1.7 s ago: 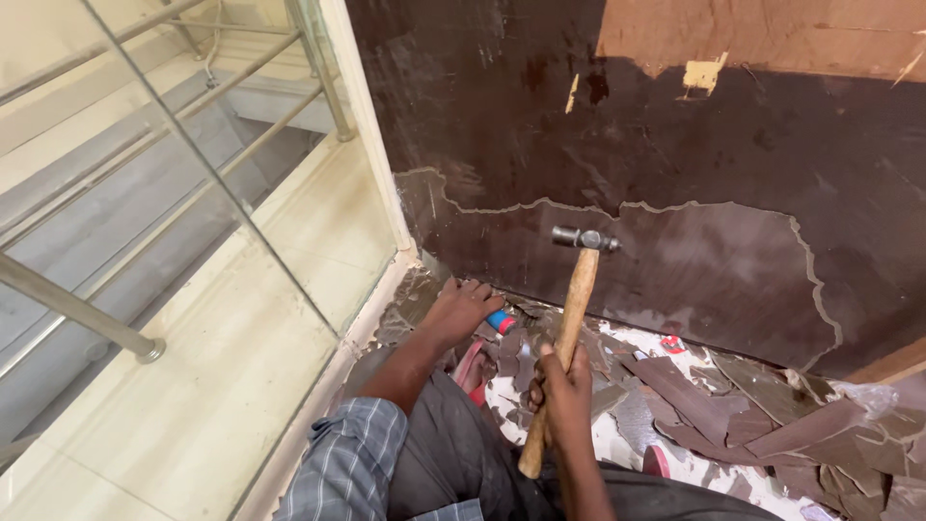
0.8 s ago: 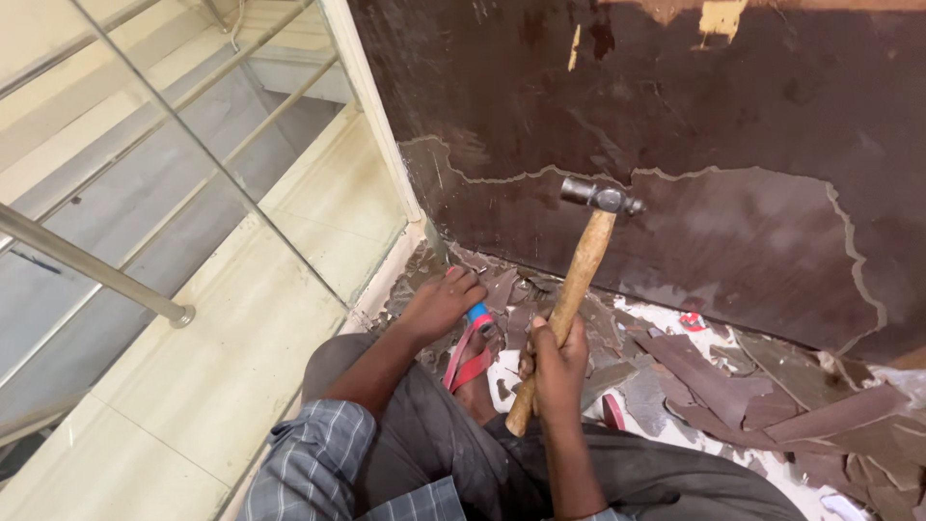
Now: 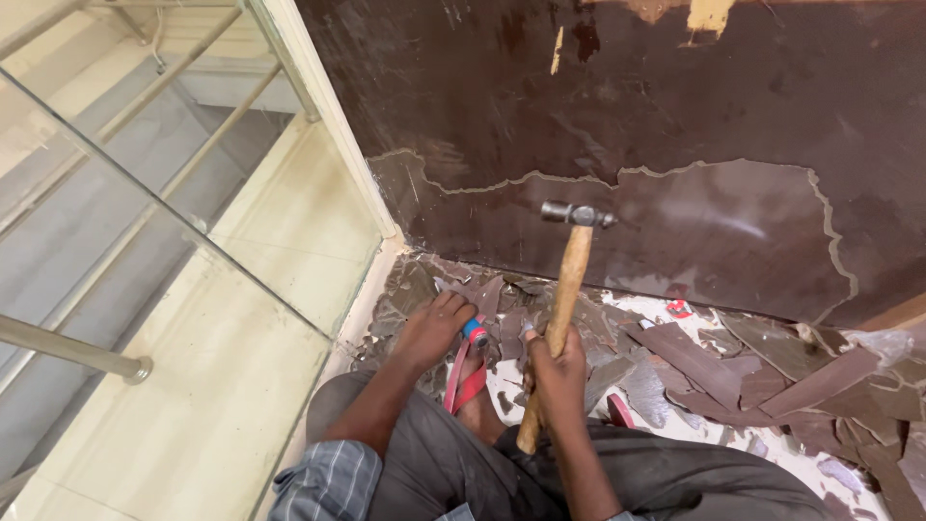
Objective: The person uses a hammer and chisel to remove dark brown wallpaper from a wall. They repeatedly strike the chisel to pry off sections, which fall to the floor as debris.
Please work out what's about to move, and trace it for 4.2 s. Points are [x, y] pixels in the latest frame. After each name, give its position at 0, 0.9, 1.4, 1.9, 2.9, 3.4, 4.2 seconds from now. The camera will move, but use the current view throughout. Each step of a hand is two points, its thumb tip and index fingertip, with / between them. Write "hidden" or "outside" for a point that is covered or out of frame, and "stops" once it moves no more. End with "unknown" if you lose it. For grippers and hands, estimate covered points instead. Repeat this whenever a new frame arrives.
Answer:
wooden-handled ball-peen hammer: [564, 298] [602, 181] [666, 171] [664, 187] [660, 283] [590, 300] [564, 305]
chisel with blue and red handle: [459, 308] [439, 234] [489, 100] [496, 168] [484, 182] [472, 179] [464, 171]
left hand: [460, 327]/[472, 312] [460, 242]/[429, 213] [518, 111]/[491, 48] [506, 187]/[539, 158] [496, 205]/[521, 186] [479, 199]/[504, 183] [474, 189]/[493, 170]
right hand: [529, 332]/[541, 332] [575, 244]/[583, 233] [619, 234]/[626, 227] [612, 243]/[620, 241] [606, 302]/[606, 315] [532, 328]/[546, 317] [521, 332]/[534, 323]

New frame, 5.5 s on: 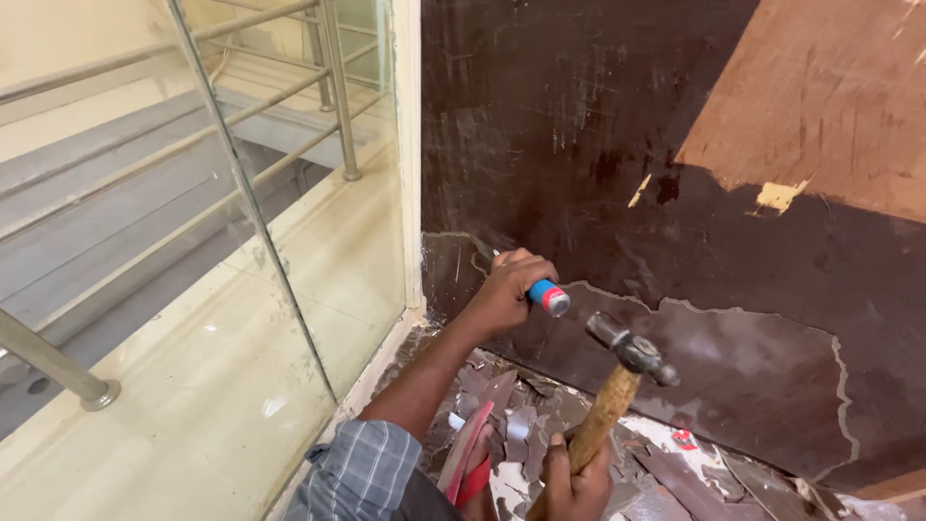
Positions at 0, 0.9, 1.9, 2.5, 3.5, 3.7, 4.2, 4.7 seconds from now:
wooden-handled ball-peen hammer: [600, 420] [602, 401] [609, 410] [603, 415] [582, 390] [608, 403] [588, 407] [650, 394]
chisel with blue and red handle: [522, 275] [535, 273] [532, 273] [529, 271] [524, 267] [524, 270] [493, 291] [548, 271]
left hand: [531, 297]/[549, 285] [542, 294]/[570, 285] [545, 293]/[557, 280] [546, 293]/[559, 275] [535, 287]/[558, 275] [534, 287]/[554, 275] [497, 308]/[514, 293] [554, 288]/[584, 261]
right hand: [558, 440]/[568, 436] [563, 429]/[571, 430] [567, 437]/[577, 431] [561, 437]/[571, 431] [543, 421]/[553, 421] [561, 423]/[571, 421] [546, 436]/[554, 436] [597, 418]/[610, 413]

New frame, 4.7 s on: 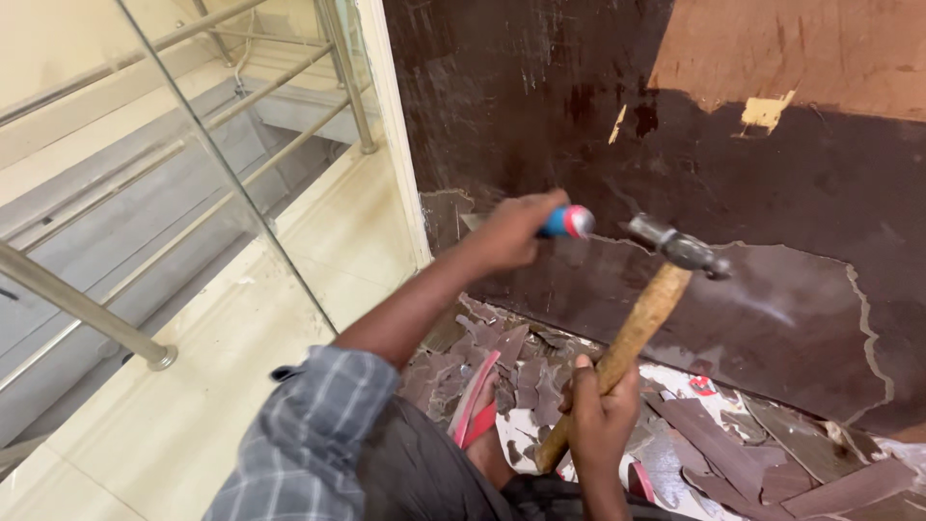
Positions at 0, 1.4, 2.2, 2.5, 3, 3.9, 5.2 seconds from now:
wooden-handled ball-peen hammer: [634, 334] [569, 388] [592, 385] [564, 380] [586, 383] [585, 375] [557, 381]
chisel with blue and red handle: [528, 221] [520, 260] [529, 242] [485, 250] [521, 260] [515, 262] [511, 245]
left hand: [536, 238]/[564, 207] [528, 294]/[552, 279] [544, 268]/[569, 252] [504, 270]/[528, 254] [528, 287]/[556, 266] [513, 287]/[547, 271] [515, 268]/[542, 247]
right hand: [581, 362]/[595, 357] [524, 404]/[531, 405] [550, 387]/[554, 394] [532, 387]/[536, 394] [554, 386]/[558, 392] [551, 385]/[555, 389] [514, 400]/[519, 400]

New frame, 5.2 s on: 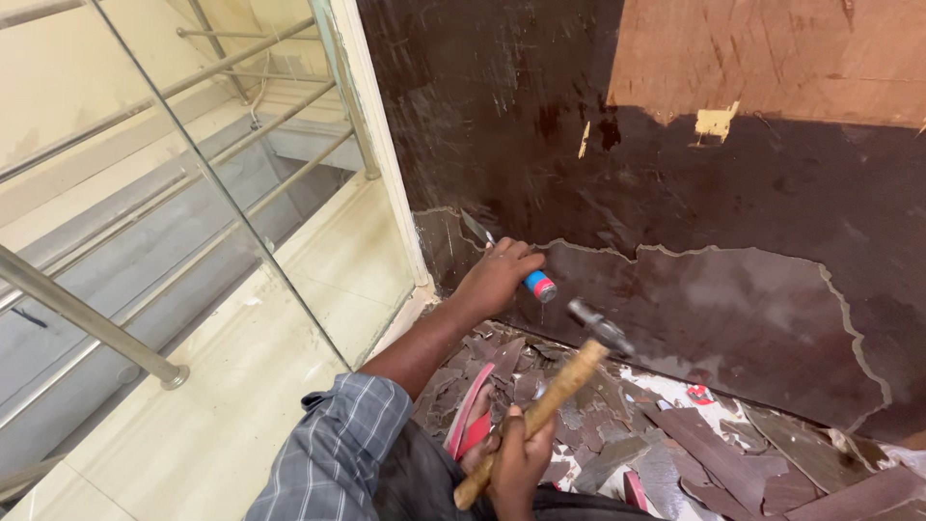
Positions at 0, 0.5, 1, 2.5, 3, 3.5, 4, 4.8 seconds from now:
wooden-handled ball-peen hammer: [558, 392] [569, 390] [577, 385] [579, 389] [569, 395] [577, 386] [580, 385] [567, 375]
chisel with blue and red handle: [511, 259] [475, 259] [503, 265] [508, 260] [510, 256] [497, 269] [503, 260] [509, 244]
left hand: [516, 282]/[541, 260] [478, 286]/[500, 264] [504, 286]/[527, 270] [512, 282]/[533, 266] [510, 277]/[532, 260] [498, 296]/[519, 274] [504, 280]/[526, 263] [511, 266]/[533, 242]
right hand: [515, 411]/[521, 411] [530, 408]/[535, 408] [531, 408]/[535, 408] [531, 409]/[535, 410] [524, 409]/[533, 402] [533, 406]/[539, 408] [532, 405]/[538, 402] [532, 397]/[538, 396]

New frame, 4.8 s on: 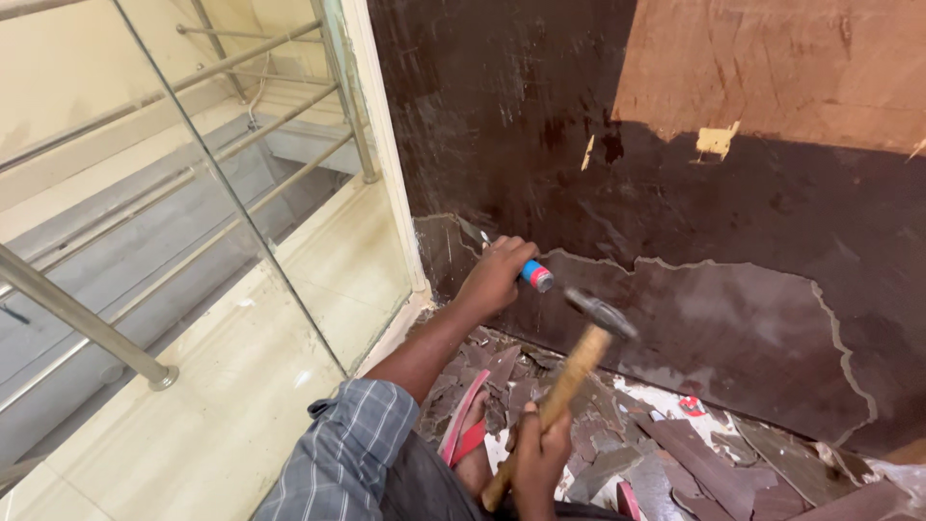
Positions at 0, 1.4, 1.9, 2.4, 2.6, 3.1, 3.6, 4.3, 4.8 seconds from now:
wooden-handled ball-peen hammer: [564, 388] [546, 387] [550, 388] [569, 392] [569, 390] [547, 387] [576, 380] [612, 366] [613, 385]
chisel with blue and red handle: [509, 256] [499, 260] [466, 271] [503, 264] [501, 268] [502, 257] [506, 250] [522, 241] [505, 316]
left hand: [511, 279]/[533, 255] [503, 282]/[524, 265] [475, 294]/[493, 271] [505, 286]/[527, 264] [501, 285]/[521, 268] [502, 280]/[524, 262] [514, 269]/[532, 249] [531, 261]/[554, 241] [511, 341]/[538, 330]
right hand: [530, 409]/[536, 409] [520, 415]/[525, 414] [520, 417]/[521, 416] [535, 415]/[541, 419] [535, 417]/[540, 412] [527, 412]/[536, 410] [544, 405]/[550, 401] [568, 389]/[579, 383] [581, 399]/[584, 408]

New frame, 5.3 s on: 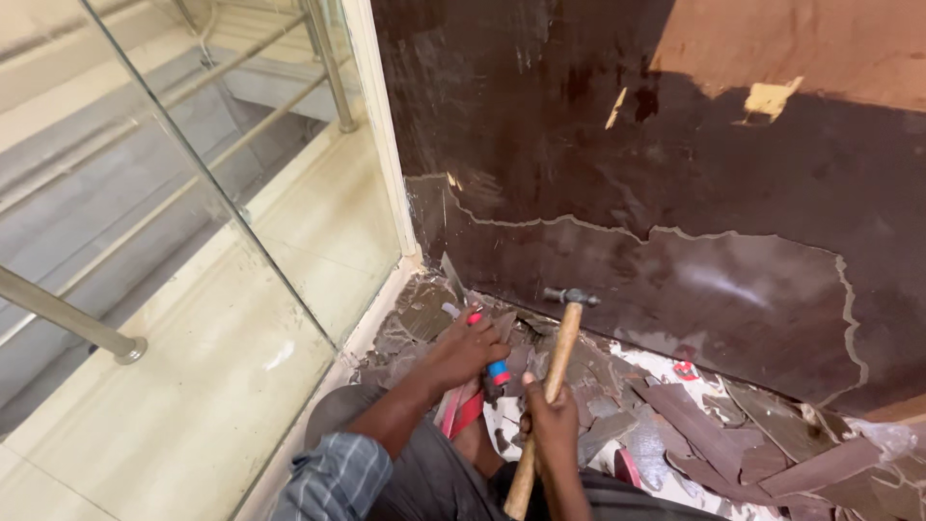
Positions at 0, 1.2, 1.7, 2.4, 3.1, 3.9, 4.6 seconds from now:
wooden-handled ball-peen hammer: [554, 379] [571, 367] [622, 343] [647, 385] [588, 370] [609, 365] [683, 380]
chisel with blue and red handle: [479, 330] [508, 325] [511, 244] [524, 230] stops
left hand: [494, 353]/[505, 353] [511, 317]/[511, 320] [512, 230]/[522, 237] [516, 211]/[528, 221] [517, 215]/[531, 224] [518, 210]/[527, 222] [530, 213]/[534, 229]
right hand: [528, 377]/[539, 393] [530, 381]/[546, 381] [590, 363]/[590, 363] [606, 403]/[604, 401] [556, 400]/[558, 399] [583, 391]/[583, 395] [631, 402]/[628, 406]

